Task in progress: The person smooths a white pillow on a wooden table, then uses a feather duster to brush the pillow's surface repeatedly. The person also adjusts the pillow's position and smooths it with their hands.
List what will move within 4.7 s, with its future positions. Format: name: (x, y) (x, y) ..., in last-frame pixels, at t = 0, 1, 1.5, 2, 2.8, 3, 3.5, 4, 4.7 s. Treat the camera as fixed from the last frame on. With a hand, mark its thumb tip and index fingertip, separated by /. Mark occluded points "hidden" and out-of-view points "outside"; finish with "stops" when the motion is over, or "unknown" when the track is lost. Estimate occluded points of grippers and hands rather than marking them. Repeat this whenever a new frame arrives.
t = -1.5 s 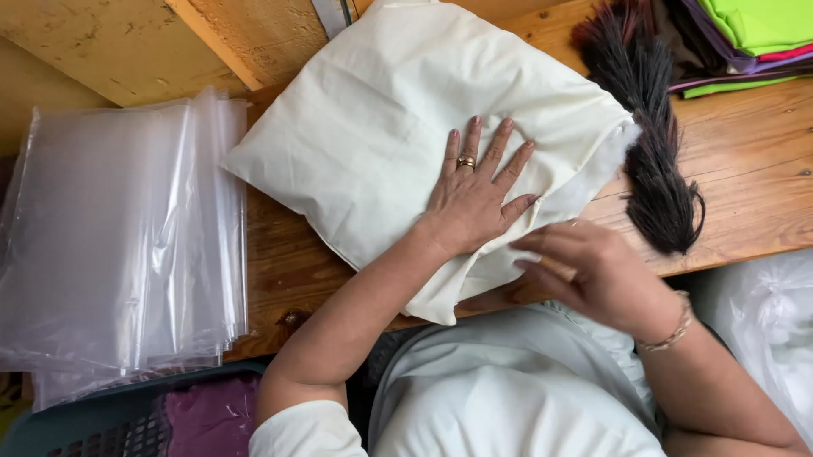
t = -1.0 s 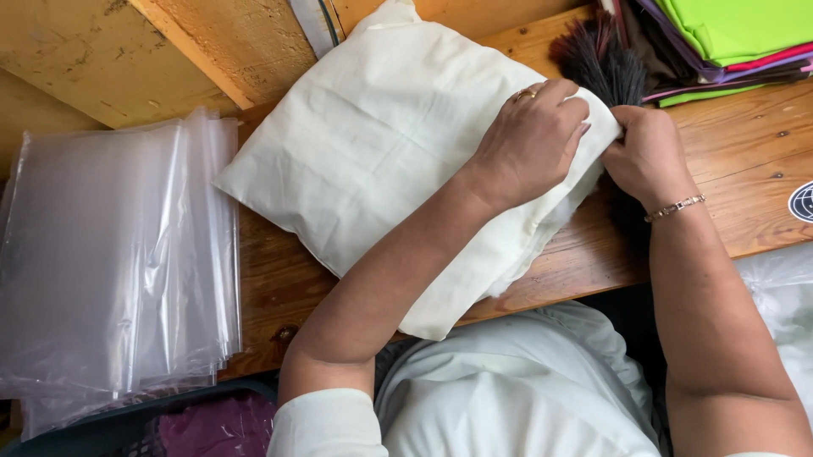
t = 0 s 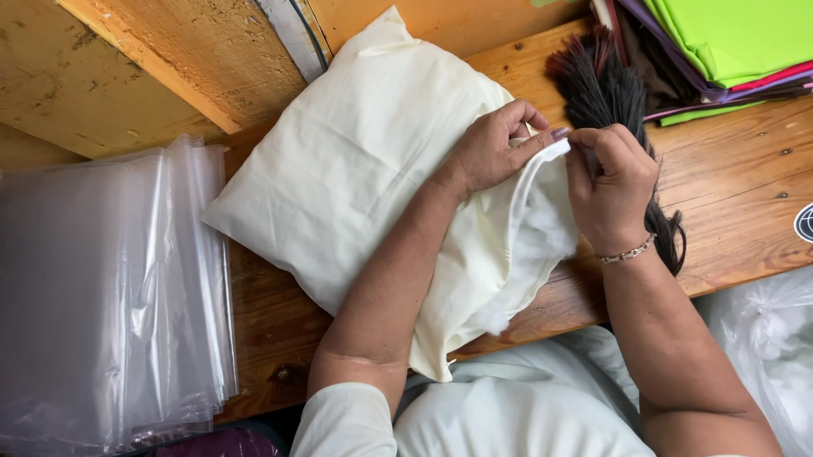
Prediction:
left hand: (554, 141)/(543, 134) (539, 123)/(537, 121) (528, 158)/(535, 134) (552, 137)/(544, 130) (546, 128)/(546, 131) (560, 133)/(555, 138) (552, 111)/(550, 131) (563, 122)/(558, 145) (562, 126)/(523, 149)
right hand: (572, 140)/(569, 137) (510, 222)/(499, 195) (506, 216)/(508, 208) (511, 233)/(518, 236) (564, 182)/(560, 182) (598, 123)/(590, 112) (553, 165)/(564, 131) (562, 145)/(562, 140) (563, 145)/(578, 154)

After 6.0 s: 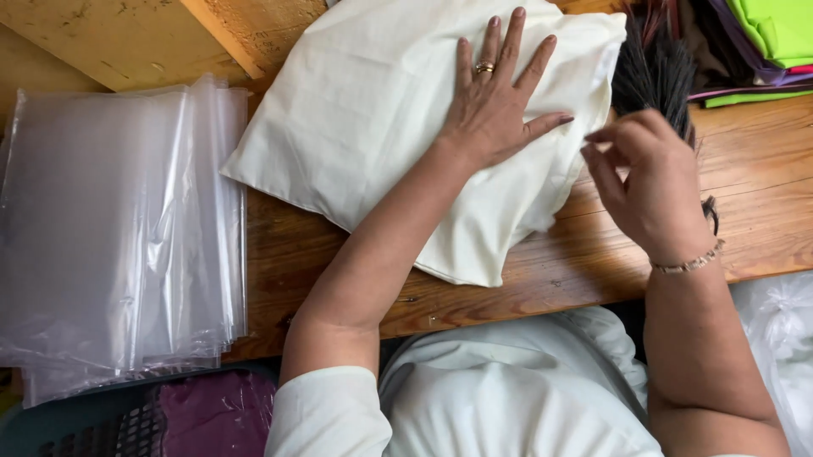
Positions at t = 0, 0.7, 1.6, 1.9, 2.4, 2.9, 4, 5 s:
white pillow: (432, 127) (441, 134) (455, 133) (457, 140) (454, 144) (454, 144) (452, 155) (483, 167)
left hand: (570, 117)/(552, 36) (515, 318)/(510, 256) (501, 248)/(503, 232) (505, 275)/(517, 242) (535, 290)/(526, 253) (520, 281)/(537, 281) (498, 322)/(469, 321) (441, 227)/(419, 151)
right hand: (590, 146)/(589, 139) (541, 230)/(544, 233) (536, 244)/(523, 220) (538, 272)/(535, 240) (541, 280)/(543, 277) (555, 267)/(559, 276) (583, 242)/(591, 246) (592, 224)/(575, 158)

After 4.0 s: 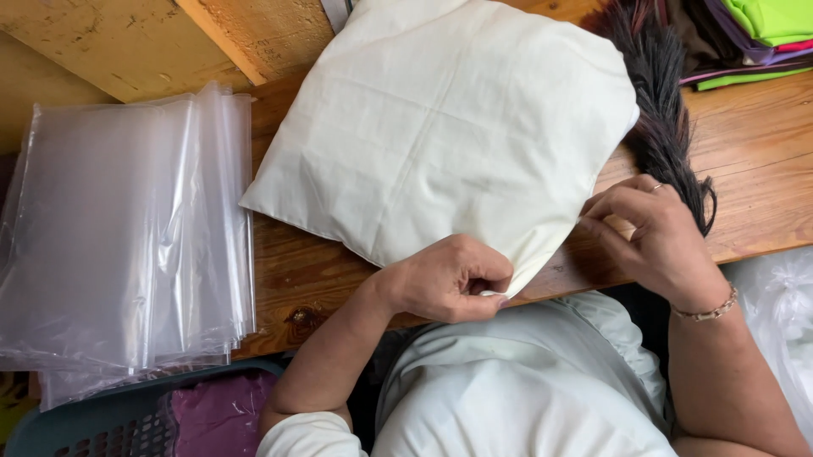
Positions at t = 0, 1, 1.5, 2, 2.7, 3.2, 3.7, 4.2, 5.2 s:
white pillow: (451, 140) (482, 153) (500, 168) (494, 181) (514, 180) (489, 175) (506, 170) (486, 205) (469, 199)
left hand: (502, 298)/(473, 299) (443, 214)/(419, 141) (524, 258)/(501, 212) (446, 191)/(422, 130) (448, 199)/(423, 200) (453, 188)/(416, 144) (419, 170)/(440, 152) (427, 139)/(415, 92) (393, 119)/(381, 115)
right hand: (584, 221)/(591, 225) (592, 206)/(572, 140) (611, 109)/(567, 73) (483, 252)/(465, 198) (532, 166)/(526, 140) (501, 158)/(494, 110) (529, 141)/(548, 108) (505, 118)/(520, 70) (500, 95)/(527, 60)

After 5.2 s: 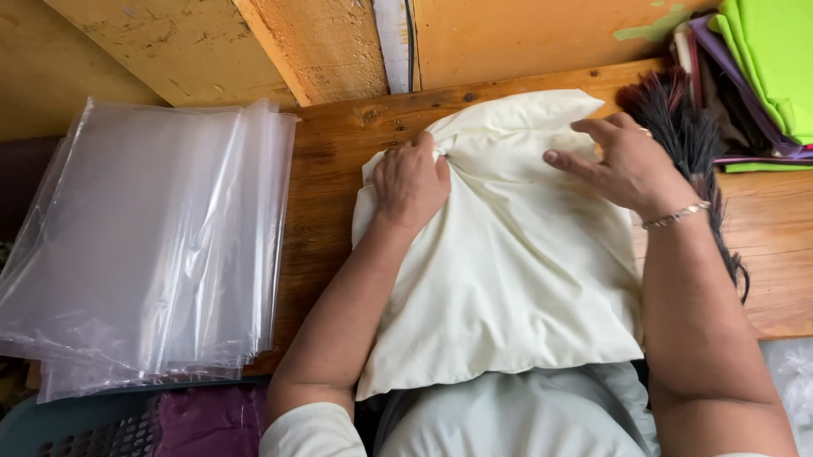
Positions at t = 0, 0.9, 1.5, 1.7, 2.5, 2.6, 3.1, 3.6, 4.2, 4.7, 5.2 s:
white pillow: (502, 248) (498, 221) (478, 241) (495, 224) (485, 231) (494, 224) (492, 221) (507, 223) (506, 258) (489, 270) (486, 269)
left hand: (438, 161)/(427, 155) (457, 186)/(432, 138) (450, 177)/(451, 183) (460, 195)/(454, 162) (476, 186)/(453, 144) (477, 184)/(449, 137) (473, 205)/(448, 153) (448, 198)/(412, 180) (492, 187)/(468, 143) (475, 199)/(451, 155) (473, 211)/(446, 190)
right hand: (549, 158)/(574, 128) (535, 165)/(566, 129) (479, 216)/(487, 197) (532, 159)/(543, 143) (518, 150)/(520, 130) (561, 131)/(577, 110) (554, 135)/(555, 112) (566, 190)/(564, 171) (503, 221)/(524, 178) (479, 208)/(491, 181) (485, 210)/(481, 179)

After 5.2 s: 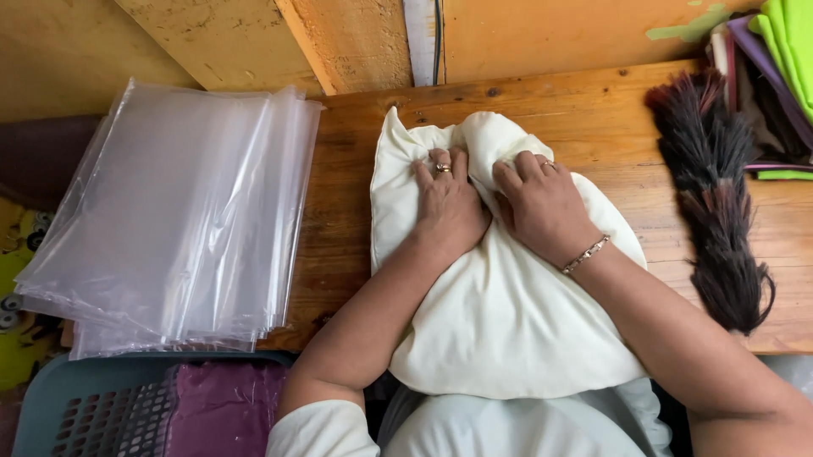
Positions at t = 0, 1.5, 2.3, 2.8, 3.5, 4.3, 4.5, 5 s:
white pillow: (498, 260) (519, 227) (514, 219) (496, 234) (486, 245) (503, 249) (506, 249) (509, 245)
left hand: (487, 201)/(461, 179) (498, 186)/(480, 140) (475, 186)/(443, 153) (497, 195)/(506, 167) (507, 183)/(491, 180) (514, 188)/(512, 171) (513, 182)/(503, 183) (512, 175)/(490, 117)
right hand: (499, 201)/(497, 169) (538, 178)/(553, 131) (629, 96)/(642, 123) (551, 152)/(553, 141) (522, 206)/(517, 177) (535, 162)/(544, 154) (540, 141)/(536, 131) (569, 135)/(562, 119)

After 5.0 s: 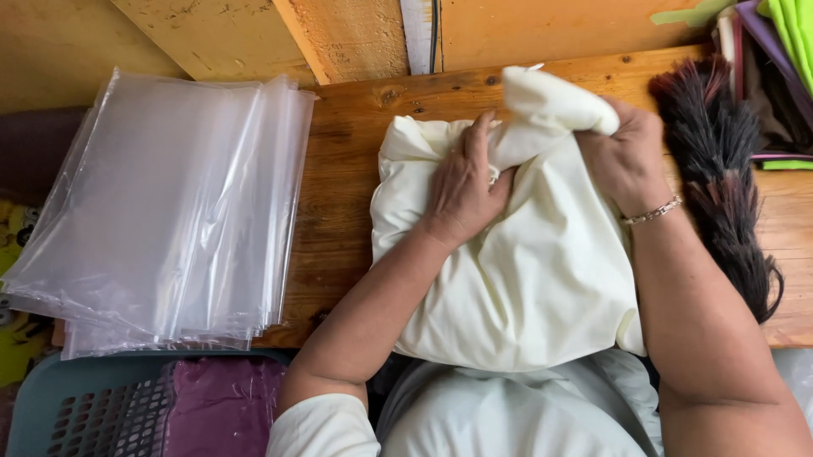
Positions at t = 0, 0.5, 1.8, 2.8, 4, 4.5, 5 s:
white pillow: (508, 241) (508, 212) (513, 212) (533, 203) (484, 191) (506, 213) (504, 204)
dark feather duster: (718, 190) (718, 190) (718, 190) (718, 190) (718, 190) (718, 190) (479, 166)
left hand: (512, 170)/(490, 110) (473, 171)/(463, 120) (481, 161)/(451, 119) (481, 169)/(452, 128) (467, 293)/(485, 250) (532, 285)/(503, 270) (493, 198)/(466, 171)
right hand: (570, 128)/(564, 112) (473, 205)/(479, 153) (527, 158)/(558, 104) (646, 208)/(664, 168) (558, 231)/(568, 180) (689, 219)/(772, 162) (580, 251)/(566, 196)

